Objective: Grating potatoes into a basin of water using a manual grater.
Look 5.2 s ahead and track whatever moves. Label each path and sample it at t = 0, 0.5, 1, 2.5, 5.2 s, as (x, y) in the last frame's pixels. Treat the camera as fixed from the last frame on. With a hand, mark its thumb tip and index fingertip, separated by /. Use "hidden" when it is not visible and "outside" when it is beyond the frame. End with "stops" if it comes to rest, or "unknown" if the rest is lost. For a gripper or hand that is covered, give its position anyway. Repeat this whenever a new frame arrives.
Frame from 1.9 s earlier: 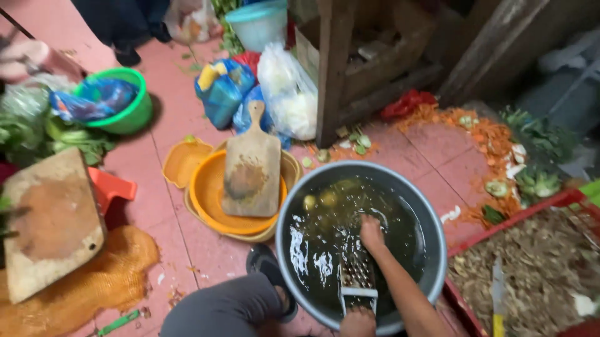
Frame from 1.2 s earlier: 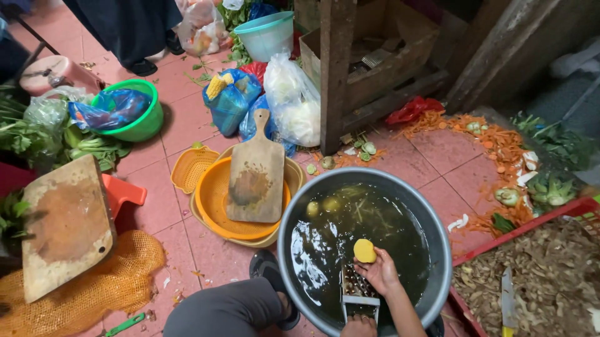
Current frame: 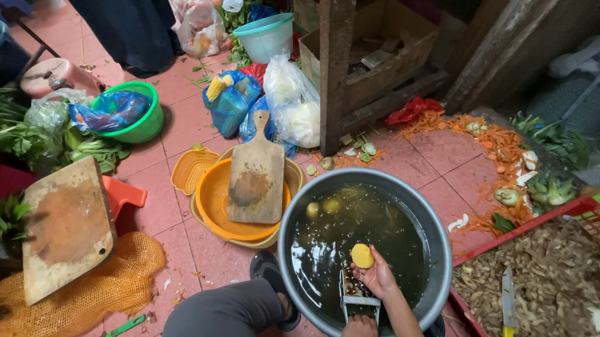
peeled yellow potato: (362, 256) (362, 257) (359, 258) (353, 269) (362, 285)
left hand: (370, 327)/(365, 321) (370, 327)/(365, 322) (369, 327)/(365, 323) (366, 322)/(361, 318) outside/(367, 330)
right hand: (374, 246)/(357, 248) (374, 247)/(357, 249) (371, 249)/(360, 242) (353, 278)/(352, 258) (361, 299)/(366, 273)

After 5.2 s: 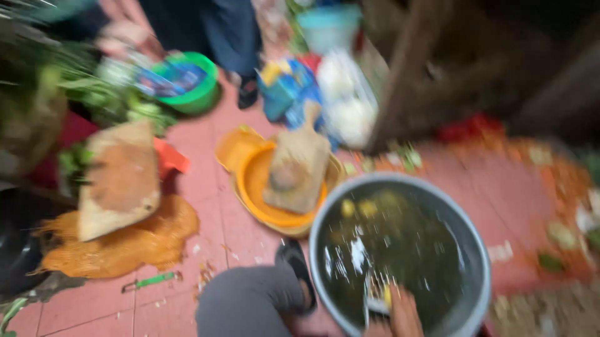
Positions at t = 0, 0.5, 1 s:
peeled yellow potato: (388, 296) (390, 254) (411, 259)
right hand: (385, 309)/(395, 284) (395, 261)/(391, 241) (414, 267)/(410, 253)

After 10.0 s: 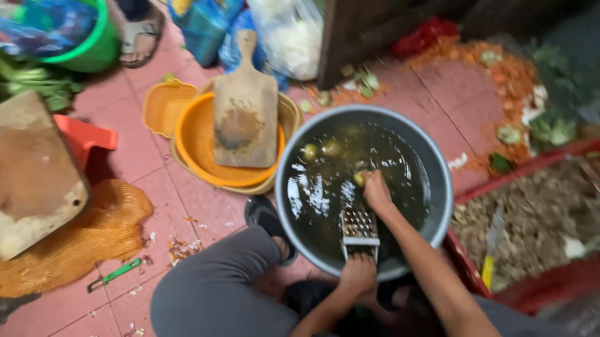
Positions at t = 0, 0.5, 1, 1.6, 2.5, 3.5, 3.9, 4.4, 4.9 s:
peeled yellow potato: (362, 178) (360, 204) (363, 210) (355, 182) (360, 188) (359, 200) (366, 211) (357, 202) (364, 217)
right hand: (371, 190)/(366, 182) (362, 216)/(359, 203) (369, 212)/(365, 208) (358, 186)/(356, 181) (366, 191)/(361, 181) (367, 205)/(361, 192) (376, 217)/(371, 214) (364, 207)/(359, 196) (372, 220)/(365, 213)

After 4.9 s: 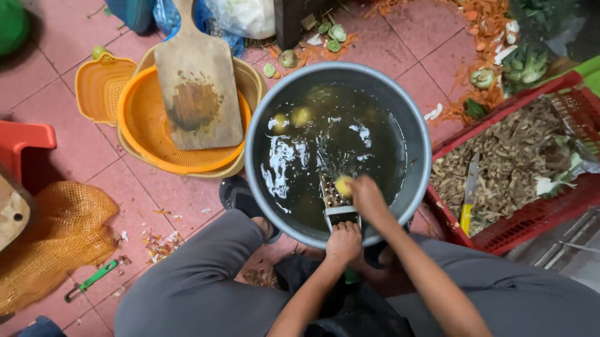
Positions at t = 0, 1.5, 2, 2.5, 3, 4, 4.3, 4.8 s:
peeled yellow potato: (344, 185) (352, 191) (344, 191) (343, 189) (345, 197) (339, 160) (338, 149) (337, 156)
right hand: (352, 187)/(345, 181) (356, 192)/(347, 183) (361, 198)/(352, 181) (347, 194)/(346, 185) (350, 204)/(347, 185) (341, 173)/(336, 160) (343, 156)/(341, 152) (347, 213)/(338, 191)

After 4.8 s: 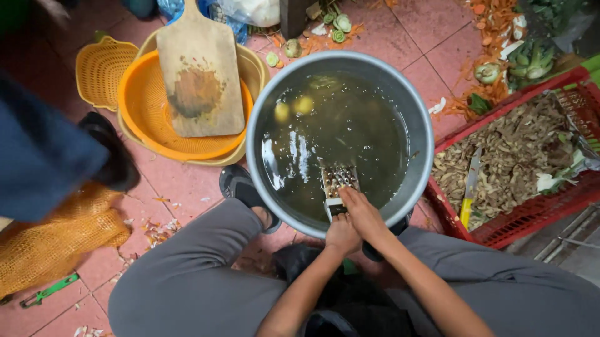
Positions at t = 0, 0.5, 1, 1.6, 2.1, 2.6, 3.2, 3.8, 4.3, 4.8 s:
peeled yellow potato: (340, 150) (340, 157) (339, 164) (340, 176) (341, 185) (337, 148) (336, 165) hidden hidden hidden
right hand: (350, 209)/(342, 187) (336, 184)/(330, 165) (349, 168)/(340, 155) (342, 143)/(339, 138) (349, 197)/(340, 180) (345, 152)/(341, 149) (343, 170)/(335, 157) (345, 209)/(336, 193) (338, 154)/(333, 146) (345, 188)/(338, 175)

